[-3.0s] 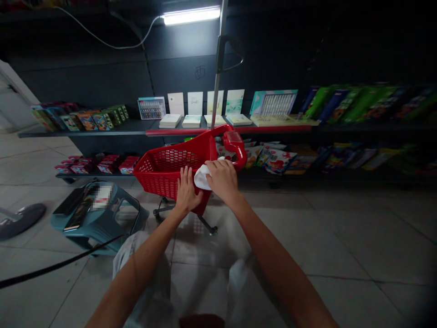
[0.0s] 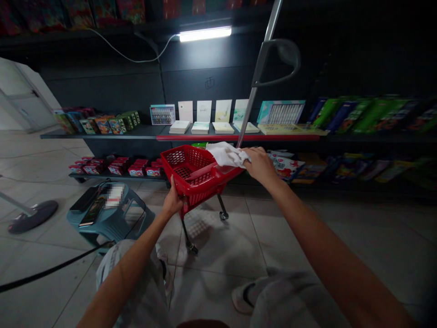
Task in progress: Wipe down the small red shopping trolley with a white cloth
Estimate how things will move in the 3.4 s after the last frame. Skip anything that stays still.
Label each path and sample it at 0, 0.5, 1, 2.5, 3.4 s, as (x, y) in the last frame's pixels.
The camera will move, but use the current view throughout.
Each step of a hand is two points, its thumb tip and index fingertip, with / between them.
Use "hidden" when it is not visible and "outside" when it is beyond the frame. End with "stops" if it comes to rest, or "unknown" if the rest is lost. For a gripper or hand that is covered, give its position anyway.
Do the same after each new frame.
white cloth: (227, 154) (182, 184) (179, 180) (230, 158) (226, 163)
left hand: (186, 198)/(172, 176) (189, 196)/(186, 179) (186, 192)/(186, 181) (179, 197)/(170, 178) (175, 194)/(178, 181)
right hand: (244, 159)/(237, 151) (195, 176)/(194, 174) (186, 176)/(187, 175) (238, 156)/(236, 153) (235, 164)/(231, 162)

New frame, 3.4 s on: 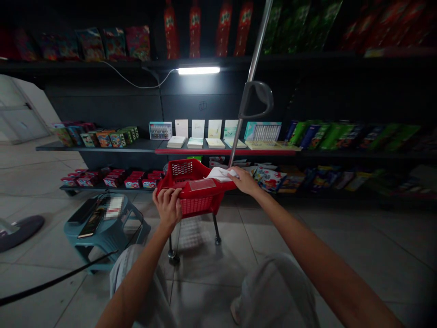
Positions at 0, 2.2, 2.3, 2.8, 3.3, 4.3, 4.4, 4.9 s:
small red shopping trolley: (193, 189) (185, 189) (184, 189) (192, 184) (195, 183) (198, 187) (197, 185) (200, 181)
white cloth: (221, 174) (207, 176) (203, 178) (197, 180) (184, 183) (199, 180) (196, 180) (183, 180)
left hand: (178, 200)/(181, 189) (165, 181)/(159, 174) (162, 180)/(157, 173) (193, 195)/(192, 188) (176, 193)/(173, 193) (165, 185)/(164, 186) (165, 184)/(164, 186) (162, 181)/(161, 182)
right hand: (228, 175)/(225, 173) (207, 182)/(210, 176) (205, 182)/(208, 178) (196, 183)/(200, 181) (191, 187)/(191, 183) (206, 187)/(204, 184) (203, 187)/(202, 183) (187, 187)/(182, 178)

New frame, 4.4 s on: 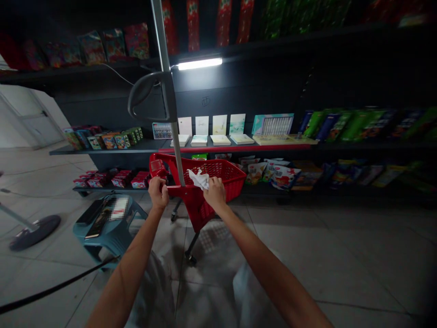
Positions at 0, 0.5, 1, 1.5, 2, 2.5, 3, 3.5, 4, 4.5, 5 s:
white cloth: (199, 179) (185, 181) (200, 183) (213, 188) (236, 189) (233, 187) (183, 184) (202, 187) (238, 186) (208, 192) (183, 213)
left hand: (165, 185)/(165, 187) (163, 182)/(162, 183) (157, 176)/(159, 175) (152, 180)/(154, 175) (150, 179)/(153, 175) (152, 182)/(149, 176) (175, 190)/(173, 188) (174, 189)/(168, 186) (174, 188)/(169, 186) (184, 192)/(178, 189) (184, 192)/(179, 188)
right hand: (207, 187)/(205, 183) (189, 188)/(184, 178) (208, 186)/(205, 183) (223, 190)/(216, 184) (244, 193)/(238, 187) (241, 189)/(236, 182) (192, 188)/(190, 181) (211, 189)/(204, 184) (242, 190)/(242, 183) (204, 198)/(207, 191) (191, 215)/(184, 215)

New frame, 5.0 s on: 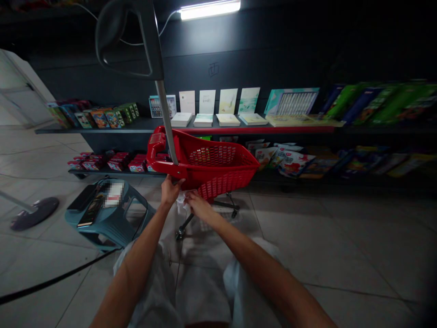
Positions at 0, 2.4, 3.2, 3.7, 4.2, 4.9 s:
white cloth: (183, 202) (242, 181) (211, 166) (207, 177) (229, 177) (245, 189)
left hand: (184, 179)/(178, 174) (176, 180)/(171, 173) (180, 184)/(172, 176) (184, 193)/(177, 188) (186, 195)/(183, 191) (174, 193)/(158, 188)
right hand: (191, 204)/(183, 204) (247, 182)/(244, 177) (213, 174)/(206, 165) (210, 177)/(202, 169) (233, 175)/(225, 170) (250, 184)/(245, 180)

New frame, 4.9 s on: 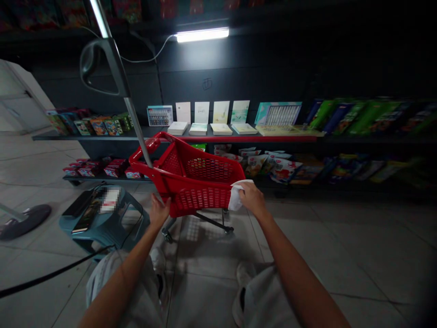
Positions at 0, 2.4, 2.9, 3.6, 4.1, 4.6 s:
white cloth: (237, 194) (209, 216) (197, 219) (197, 216) (195, 227) (213, 202)
left hand: (170, 198)/(155, 194) (191, 202)/(182, 185) (188, 211)/(193, 208) stops
right hand: (242, 190)/(237, 186) (206, 207)/(210, 209) (190, 209)/(190, 217) (196, 218)/(199, 222) (200, 236)/(192, 231) (216, 218)/(209, 205)

